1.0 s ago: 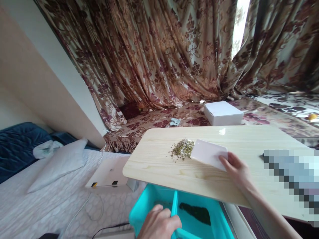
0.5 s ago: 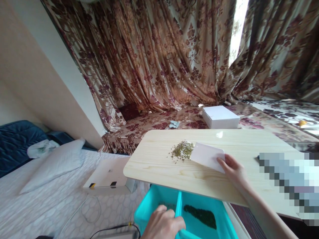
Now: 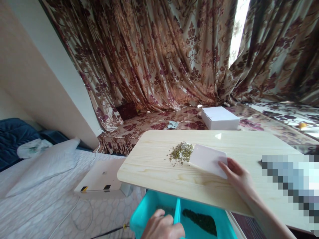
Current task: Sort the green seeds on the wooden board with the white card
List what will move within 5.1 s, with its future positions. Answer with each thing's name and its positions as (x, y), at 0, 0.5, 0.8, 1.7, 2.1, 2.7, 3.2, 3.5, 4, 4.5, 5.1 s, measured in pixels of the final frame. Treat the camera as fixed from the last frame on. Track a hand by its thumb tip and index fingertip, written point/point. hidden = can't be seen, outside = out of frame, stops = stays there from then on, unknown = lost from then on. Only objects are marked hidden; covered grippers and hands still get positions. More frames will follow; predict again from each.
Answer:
white plastic card: (209, 160) (207, 162) (207, 163) (197, 159) (198, 158) (193, 158) (200, 159) (206, 165) (196, 160) (194, 162) (197, 164)
teal two-compartment bin: (178, 218) (175, 219) (176, 220) (172, 220) (172, 219) (171, 217) (171, 218) (172, 217) (170, 217) (169, 217) (168, 216)
left hand: outside/(178, 235) outside/(177, 231) outside/(178, 231) outside/(174, 232) outside/(174, 233) outside/(173, 227) outside/(173, 228) outside/(173, 227) outside/(172, 227) stops
right hand: (217, 161)/(218, 159) (216, 163)/(217, 160) (216, 163)/(216, 162) (206, 159)/(206, 157) (205, 157)/(206, 156) (200, 156)/(201, 157) (207, 160)/(209, 159) (214, 166)/(216, 165) (203, 161)/(205, 161) (202, 162)/(204, 161) (205, 165)/(206, 166)

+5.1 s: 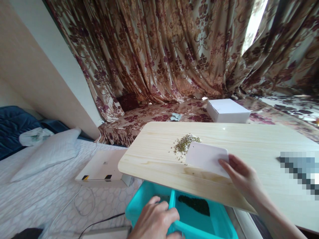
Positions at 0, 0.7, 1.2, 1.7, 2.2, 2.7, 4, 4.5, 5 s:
white plastic card: (207, 159) (202, 181) (199, 154) (197, 158) (226, 162) (221, 155) (195, 180) (219, 149) (216, 149)
teal two-compartment bin: (173, 212) (170, 213) (169, 210) (166, 208) (176, 212) (180, 211) (196, 213) (172, 210) (170, 211)
left hand: outside/(175, 223) (177, 237)/(174, 224) (175, 238)/(171, 223) (172, 237)/(169, 221) outside/(179, 224) (182, 237)/(181, 223) outside/(195, 228) (176, 233)/(171, 223) (173, 231)/(170, 224)
right hand: (218, 160)/(219, 162) (215, 175)/(211, 173) (208, 153)/(210, 153) (206, 157)/(207, 158) (238, 165)/(238, 160) (232, 157)/(232, 155) (209, 178)/(210, 178) (230, 150)/(229, 148) (226, 150)/(226, 148)

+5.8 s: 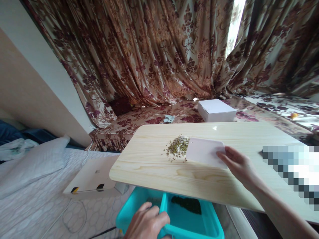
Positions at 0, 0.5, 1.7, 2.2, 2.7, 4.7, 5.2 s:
white plastic card: (206, 152) (206, 153) (215, 158) (206, 152) (202, 151) (215, 153) (199, 152)
teal two-compartment bin: (165, 214) (165, 215) hidden hidden (173, 213) hidden hidden
right hand: (215, 153)/(216, 151) (215, 154)/(216, 152) (227, 159)/(228, 157) (217, 150)/(215, 151) (211, 151)/(212, 150) (226, 153)/(226, 150) (207, 151)/(207, 151)

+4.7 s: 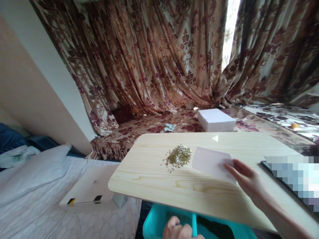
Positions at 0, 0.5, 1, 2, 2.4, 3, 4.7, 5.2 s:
white plastic card: (213, 164) (197, 163) (190, 160) (188, 161) (186, 160) (197, 164) (202, 166) (200, 157)
teal two-compartment bin: hidden hidden (197, 231) (194, 231) (194, 231) (194, 232) (186, 226) (177, 229)
right hand: (224, 164)/(224, 162) (204, 162)/(205, 162) (197, 159)/(199, 159) (194, 160)/(197, 163) (193, 159)/(194, 161) (204, 164)/(207, 164) (211, 167)/(214, 166) (208, 156)/(209, 156)

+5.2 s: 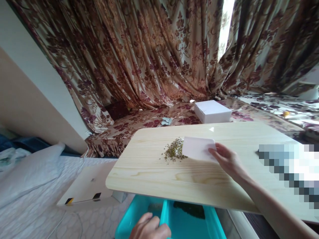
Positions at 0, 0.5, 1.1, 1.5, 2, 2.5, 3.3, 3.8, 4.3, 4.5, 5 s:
white plastic card: (199, 149) (201, 154) (207, 159) (206, 158) (202, 157) (200, 163) (185, 167) (189, 164) (209, 161) (209, 157) (203, 156)
teal two-compartment bin: (179, 220) (169, 224) (167, 228) (165, 227) (164, 229) (165, 226) (158, 224) (162, 225) (169, 226) (176, 222) (174, 223)
right hand: (208, 147)/(208, 147) (210, 153)/(210, 152) (217, 159)/(217, 157) (216, 159)/(217, 158) (213, 158)/(212, 156) (210, 162)/(210, 162) (193, 167)/(195, 165) (198, 163)/(198, 161) (220, 162)/(219, 159) (221, 157)/(220, 155) (213, 155)/(212, 154)

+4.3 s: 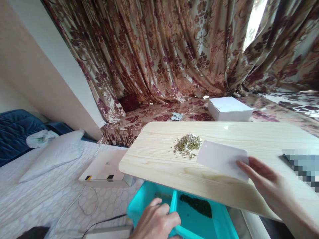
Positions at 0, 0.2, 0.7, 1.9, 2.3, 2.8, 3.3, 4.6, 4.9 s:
white plastic card: (223, 159) (223, 156) (216, 153) (211, 155) (210, 155) (208, 176) (214, 154) (204, 159) (217, 179)
teal two-compartment bin: (175, 213) (182, 212) (180, 211) hidden (173, 211) (171, 213) (183, 211) (171, 210) (173, 213)
left hand: outside/(176, 225) (183, 234)/(181, 228) (181, 233)/(179, 227) unknown
right hand: (235, 161)/(235, 158) (237, 157)/(236, 154) (228, 154)/(227, 152) (221, 156)/(222, 153) (220, 156)/(220, 154) (220, 171)/(216, 171) (226, 154)/(227, 152) (215, 157)/(212, 157) (231, 173)/(227, 172)

